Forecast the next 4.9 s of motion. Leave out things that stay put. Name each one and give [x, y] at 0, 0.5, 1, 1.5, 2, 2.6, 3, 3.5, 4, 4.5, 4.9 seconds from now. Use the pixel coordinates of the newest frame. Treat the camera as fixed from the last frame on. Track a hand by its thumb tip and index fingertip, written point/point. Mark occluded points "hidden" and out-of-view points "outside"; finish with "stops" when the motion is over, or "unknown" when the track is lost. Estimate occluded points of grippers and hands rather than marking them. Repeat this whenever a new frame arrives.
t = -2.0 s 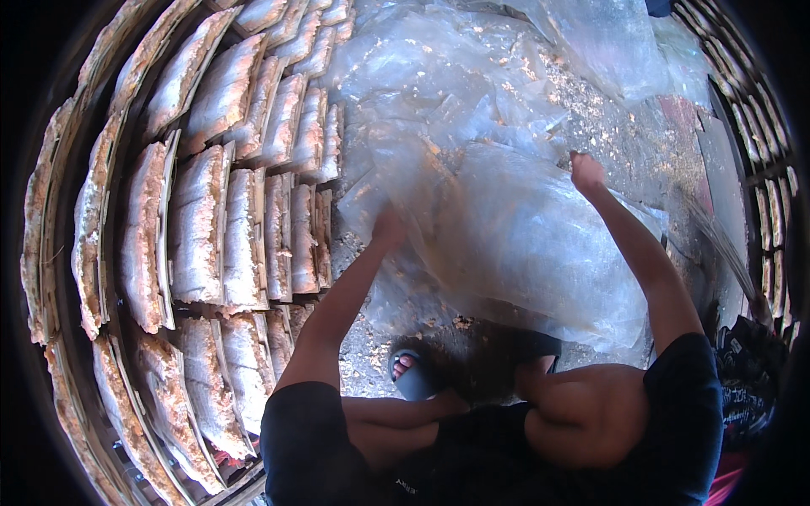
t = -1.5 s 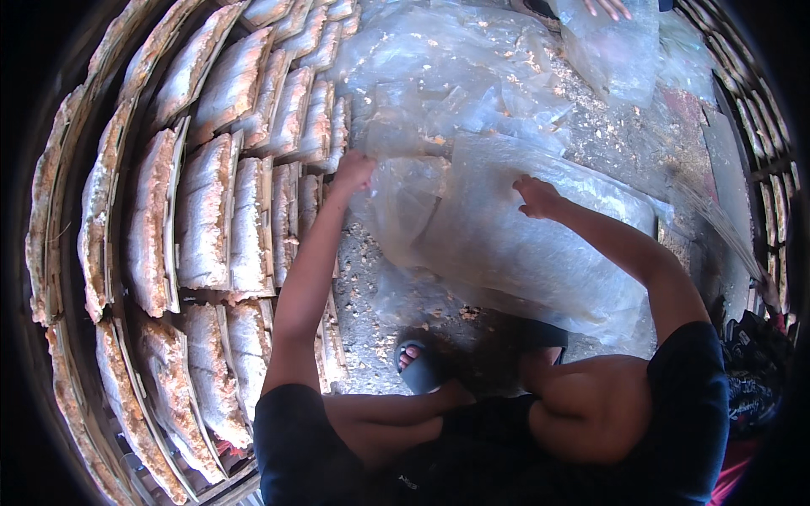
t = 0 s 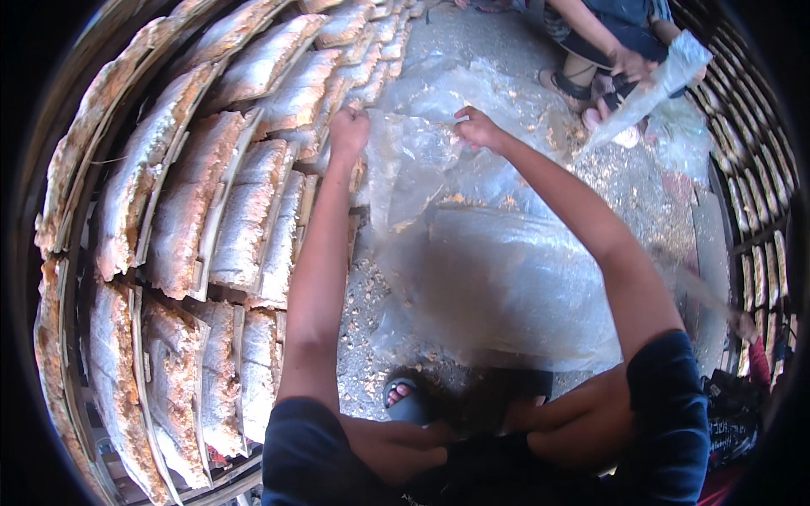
translucent plastic bag: [411, 171] [396, 190] [391, 190] [425, 209] [433, 205] [419, 198] [429, 179] [439, 158] [437, 151] [441, 149] [446, 158]
left hand: [363, 113]/[362, 123] [360, 124]/[358, 134] [363, 129]/[365, 137] [418, 185]/[406, 149] [428, 159]/[425, 152] [399, 149]/[395, 143] [387, 164]/[385, 155] [402, 162]/[396, 148] [400, 154]/[395, 143] [388, 176]/[382, 151] [416, 150]/[409, 149]
right hand: [445, 132]/[453, 121] [430, 158]/[430, 143] [430, 153]/[437, 156] [443, 169]/[437, 160] [444, 161]/[444, 158] [433, 153]/[429, 138] [437, 130]/[439, 124] [461, 95]/[463, 90] [463, 85]/[463, 78] [474, 80]/[475, 72] [434, 93]/[435, 84]

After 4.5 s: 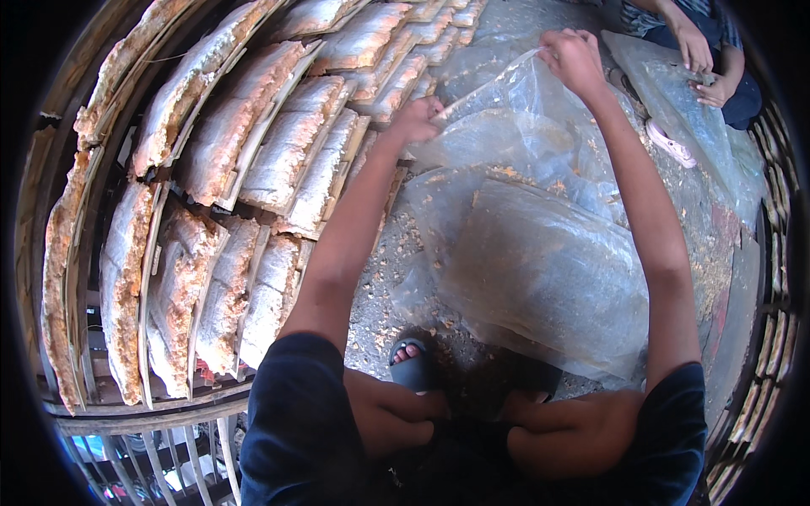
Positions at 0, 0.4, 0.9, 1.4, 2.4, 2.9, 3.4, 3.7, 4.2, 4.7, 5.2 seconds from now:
left hand: [442, 133]/[441, 108] [474, 112]/[467, 110] [446, 104]/[447, 100] [453, 135]/[455, 104] [438, 100]/[441, 98] [478, 99]/[470, 86] [470, 122]/[449, 125] [447, 130]/[439, 121] [473, 107]/[464, 114] [446, 114]/[426, 105] [427, 81]/[412, 65]
right hand: [542, 54]/[544, 47] [499, 58]/[502, 49] [542, 56]/[549, 49] [525, 60]/[531, 52] [584, 54]/[590, 49] [495, 109]/[492, 87] [494, 72]/[497, 68] [531, 60]/[534, 56] [524, 77]/[528, 74] [567, 79]/[571, 82] [548, 94]/[548, 95]

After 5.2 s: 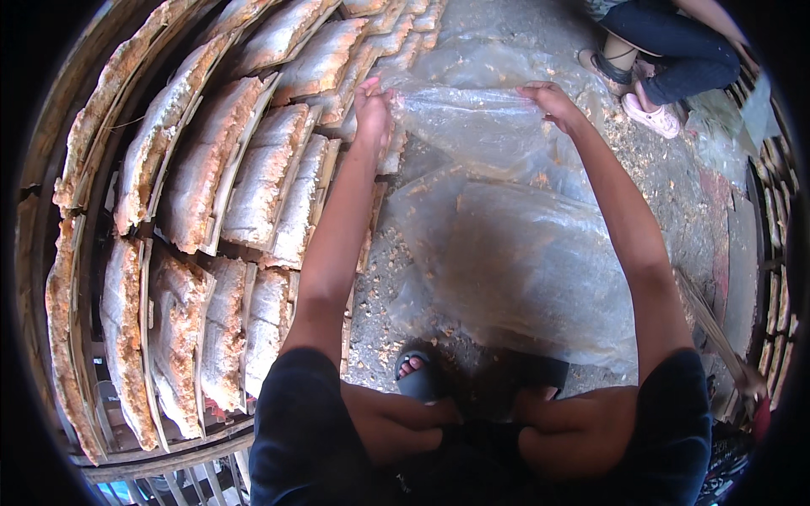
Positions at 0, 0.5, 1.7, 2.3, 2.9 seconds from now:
translucent plastic bag: [468, 126] [461, 146] [456, 153] [436, 154] [446, 149]
left hand: [392, 93]/[376, 79] [391, 109]/[388, 87] [441, 95]/[440, 92] [426, 119]/[413, 99] [422, 107]/[410, 96]
right hand: [517, 88]/[517, 89] [494, 105]/[497, 108] [473, 100]/[468, 98] [454, 85]/[439, 79] [460, 77]/[447, 71]

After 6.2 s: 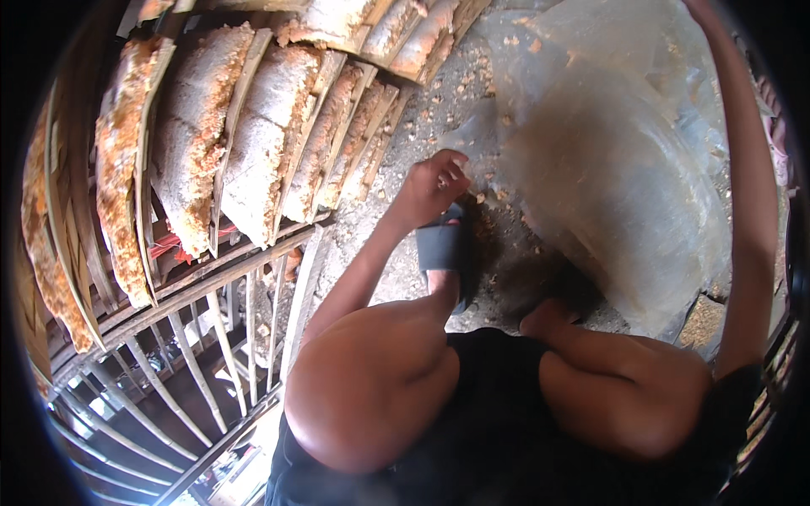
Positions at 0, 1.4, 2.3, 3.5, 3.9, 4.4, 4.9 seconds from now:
translucent plastic bag: [633, 114] outside outside [623, 10] [620, 5] outside outside
left hand: [464, 182]/[465, 159] outside outside outside outside outside outside

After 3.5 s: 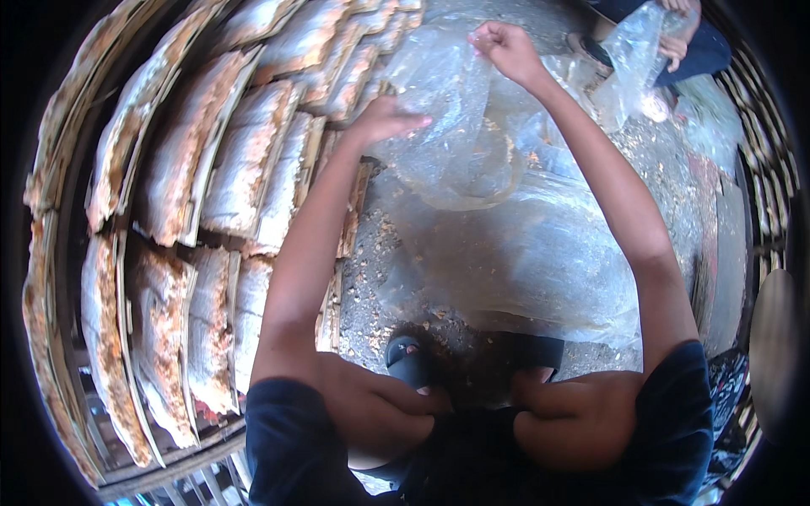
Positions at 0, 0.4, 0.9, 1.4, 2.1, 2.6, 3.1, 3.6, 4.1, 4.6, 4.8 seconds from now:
translucent plastic bag: [453, 124] [449, 121] [455, 106] [439, 126] [471, 85] [512, 78] [585, 93] [497, 179] [460, 168] [463, 170] [465, 174]
left hand: [423, 130]/[410, 120] [402, 137]/[404, 122] [401, 109]/[384, 96] [399, 87]/[384, 80] [392, 85]/[401, 74] [432, 99]/[423, 86] [414, 84]/[406, 88] [441, 75]/[444, 72] [432, 87]/[426, 77] [429, 94]/[427, 84] [424, 106]/[426, 91]
right hand: [478, 44]/[469, 40] [482, 32]/[485, 37] [506, 18]/[505, 25] [431, 69]/[427, 20] outside outside unknown

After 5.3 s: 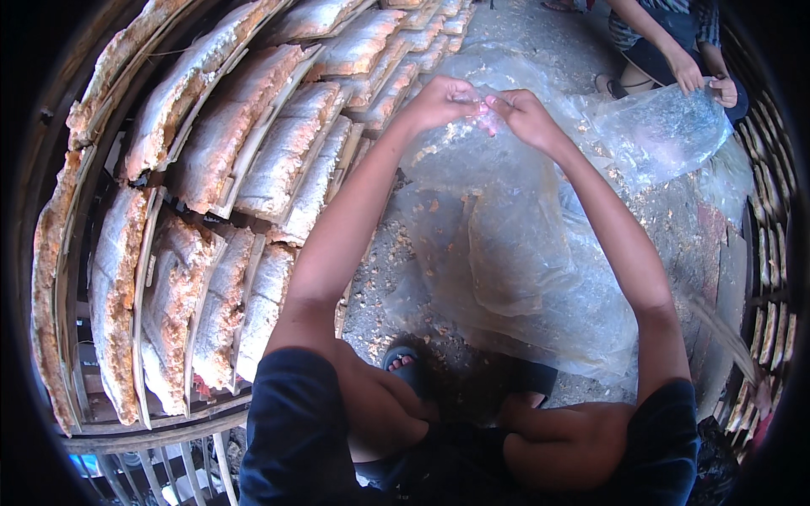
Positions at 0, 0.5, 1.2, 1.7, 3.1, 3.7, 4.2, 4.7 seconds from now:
translucent plastic bag: [494, 196] [492, 196] [495, 192] [503, 189] [520, 166] [512, 197] [501, 199] [497, 180]
left hand: [482, 111]/[482, 106] [475, 123]/[473, 116] [468, 129]/[465, 120] [460, 125]/[458, 120] [451, 117]/[446, 112] [463, 128]/[461, 120] [461, 120]/[456, 109] [449, 110]/[440, 98]
right hand: [489, 100]/[484, 114] [493, 89]/[489, 102] [499, 80]/[493, 91] [510, 78]/[506, 86] [540, 54]/[534, 65] [478, 106]/[477, 90] [483, 101]/[487, 96] [502, 69]/[511, 69]

